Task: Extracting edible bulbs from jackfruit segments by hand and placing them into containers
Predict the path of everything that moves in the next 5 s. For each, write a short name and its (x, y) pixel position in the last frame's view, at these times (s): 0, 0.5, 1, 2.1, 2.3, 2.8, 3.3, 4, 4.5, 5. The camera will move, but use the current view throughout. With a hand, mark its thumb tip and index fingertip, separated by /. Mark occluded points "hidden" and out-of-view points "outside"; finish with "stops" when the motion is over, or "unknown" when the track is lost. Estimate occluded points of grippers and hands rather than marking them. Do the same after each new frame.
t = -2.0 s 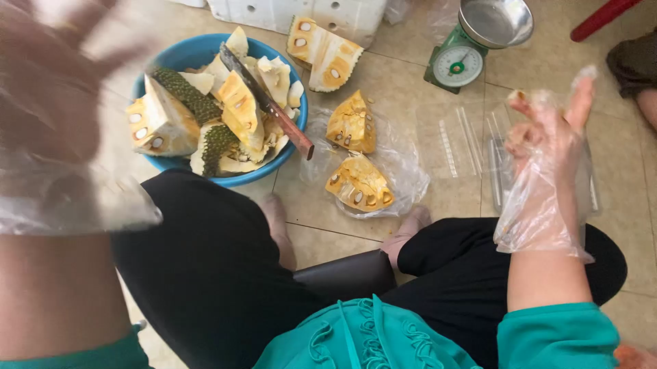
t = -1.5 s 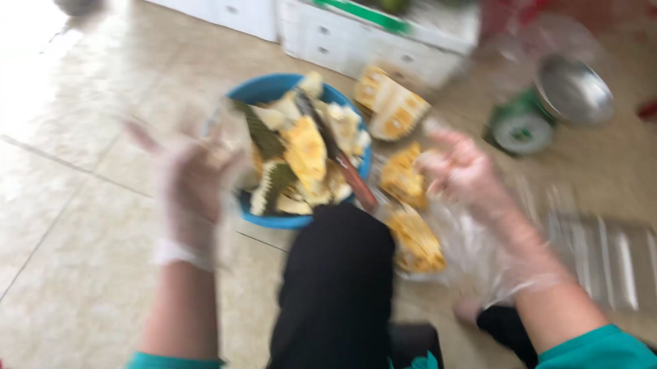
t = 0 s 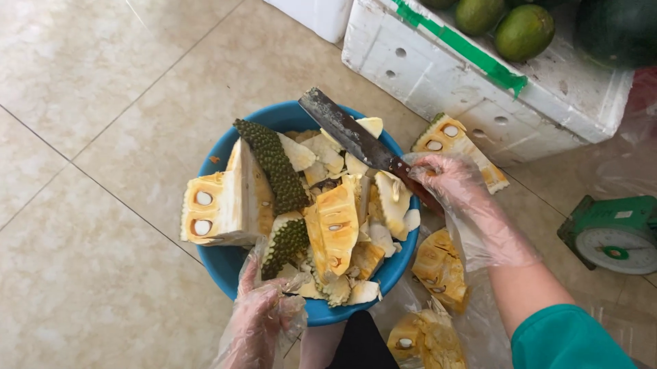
peeled yellow jackfruit segment: (334, 225) (334, 225) (324, 246) (358, 239) (371, 237) (363, 228) (341, 207) (398, 256) (294, 248) (345, 245)
left hand: (274, 286)/(257, 259) (287, 279)/(273, 250) (304, 274)/(272, 238) (346, 272)/(341, 204) (362, 260)/(357, 215) (327, 214)/(353, 201) (351, 226)/(347, 193) (392, 315)/(415, 255) (295, 238)/(288, 209) (334, 224)/(327, 186)
right hand: (420, 177)/(416, 166) (303, 214)/(335, 154) (354, 236)/(361, 235) (371, 252)/(374, 188) (385, 240)/(380, 183) (435, 246)/(421, 199) (406, 239)/(437, 196) (417, 210)/(393, 214) (409, 179)/(418, 176) (340, 250)/(334, 209)

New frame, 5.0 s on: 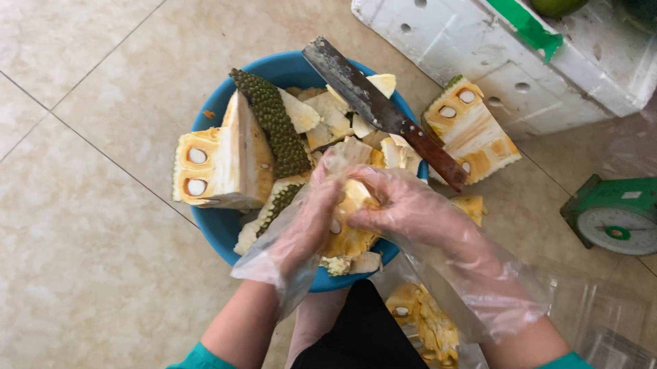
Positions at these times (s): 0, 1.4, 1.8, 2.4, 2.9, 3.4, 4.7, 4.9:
peeled yellow jackfruit segment: (351, 213) (369, 176) (374, 185) (358, 188) (361, 202) (343, 201) (333, 218) (341, 228)
curved yellow jackfruit strip: hidden hidden hidden (392, 197) (399, 198) (392, 176) (306, 153) (306, 153)
left hand: (342, 190)/(335, 148) (366, 169)/(357, 136) (394, 206)/(364, 155) (335, 163)/(360, 158) (361, 185)/(366, 178) (364, 205)/(355, 166) (335, 247)/(328, 202) (350, 255)/(346, 210)
right hand: (348, 217)/(341, 174) (374, 199)/(385, 182) (400, 207)/(407, 195) (405, 205)/(408, 191) (417, 199)/(420, 185) (410, 179)/(416, 162) (396, 189)/(388, 164) (372, 235)/(367, 205)

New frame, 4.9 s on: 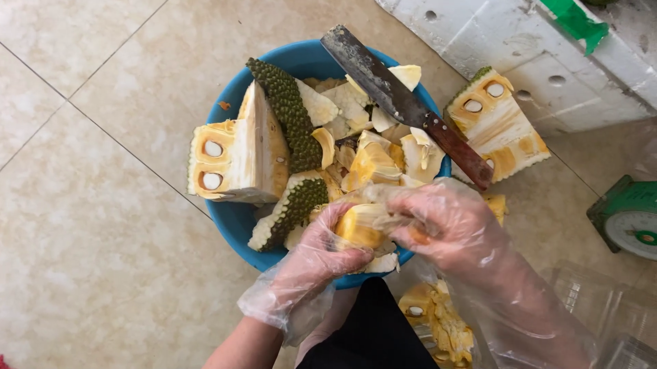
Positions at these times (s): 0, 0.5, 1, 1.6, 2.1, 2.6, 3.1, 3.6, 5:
peeled yellow jackfruit segment: (361, 225) (377, 232) (379, 229) (379, 221) (376, 221) (378, 222) (386, 234) (394, 271) (448, 301)
left hand: (371, 254)/(365, 206) (383, 262)/(391, 219) (391, 255)/(396, 214) (388, 242)/(386, 209) (389, 230)/(389, 205) (385, 221)/(393, 200) (399, 252)/(403, 220) (408, 300)/(434, 255) (451, 333)/(464, 282)
right hand: (395, 235)/(390, 203) (409, 223)/(394, 211) (411, 221)/(404, 206) (421, 221)/(410, 197) (405, 229)/(395, 210) (414, 218)/(400, 207) (415, 242)/(406, 232) (430, 267)/(417, 239) (491, 304)/(478, 293)

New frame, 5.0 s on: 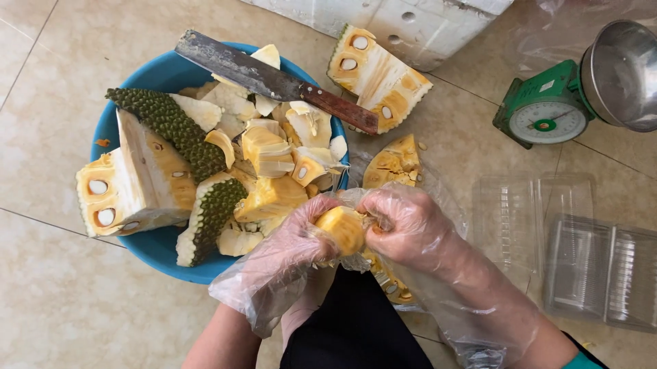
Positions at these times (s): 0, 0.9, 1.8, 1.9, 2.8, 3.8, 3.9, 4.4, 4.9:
peeled yellow jackfruit segment: (341, 230) (336, 231) (311, 222) (305, 226) (321, 232) (328, 212) stops
left hand: (348, 254)/(356, 210) (337, 249)/(354, 217) (291, 217)/(323, 209) (290, 215)/(319, 213) (308, 240)/(329, 215) (327, 232)/(332, 201) (331, 232)/(334, 200) (336, 226)/(331, 190) (337, 232)/(326, 191)
right hand: (374, 217)/(359, 213) (367, 218)/(348, 201) (373, 208)/(362, 195) (375, 207)/(367, 191) (354, 234)/(350, 224) (362, 208)/(356, 206) (366, 207)/(357, 204) (356, 207)/(357, 207) (356, 209)/(352, 208)

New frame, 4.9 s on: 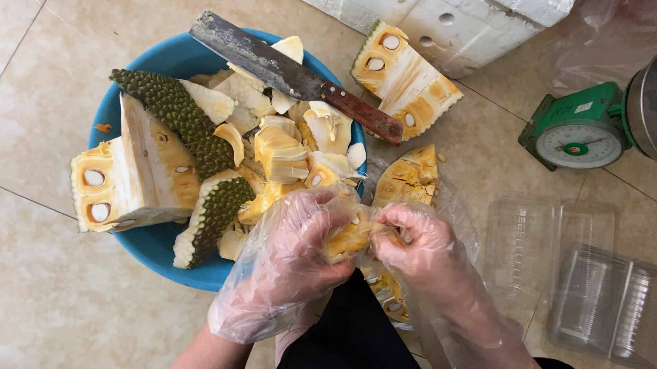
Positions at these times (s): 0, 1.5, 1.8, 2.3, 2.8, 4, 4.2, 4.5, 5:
peeled yellow jackfruit segment: (349, 236) (197, 220) (233, 239) (264, 229) (267, 226) (299, 239) (306, 234) (297, 230) (305, 229)
left hand: (354, 258)/(347, 214) (171, 212)/(204, 187) (171, 245)/(250, 188) (256, 270)/(257, 188) (271, 260)/(278, 193) (308, 220)/(316, 202) (306, 220)/(316, 203) (301, 210)/(316, 197) (312, 243)/(324, 197)
right hand: (376, 234)/(372, 232) (304, 220)/(314, 213) (265, 257)/(245, 218) (306, 245)/(283, 213) (293, 241)/(276, 211) (324, 227)/(299, 217) (329, 218)/(303, 216) (320, 220)/(304, 219) (311, 203)/(322, 215)

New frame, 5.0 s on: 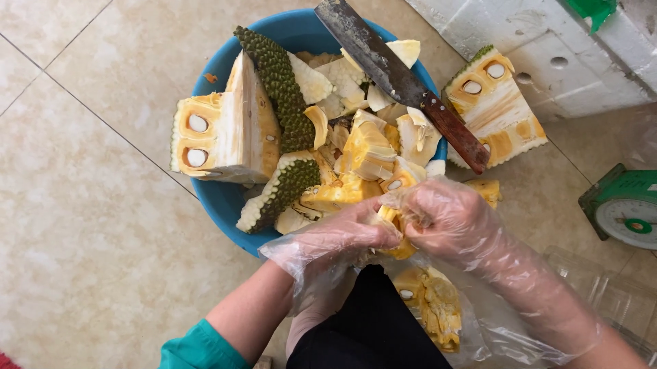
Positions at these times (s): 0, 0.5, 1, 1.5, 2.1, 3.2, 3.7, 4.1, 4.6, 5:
peeled yellow jackfruit segment: (394, 230) (371, 217) (378, 232) (377, 230) (345, 252) (337, 205) (348, 206) (356, 210) (371, 220) (374, 220)
left hand: (412, 246)/(411, 204) (395, 245)/(388, 200) (396, 262)/(401, 225) (398, 245)/(407, 218) (323, 257)/(368, 241) (325, 177)/(364, 178) (334, 185)/(362, 177) (368, 236)/(363, 169) (373, 250)/(376, 192) (372, 247)/(381, 191)
right hand: (407, 207)/(417, 221) (397, 226)/(378, 201) (387, 215)/(390, 219) (410, 222)/(388, 212) (425, 178)/(416, 188) (360, 215)/(362, 182) (374, 215)/(367, 186) (394, 222)/(395, 196) (398, 235)/(395, 194) (398, 235)/(394, 194)

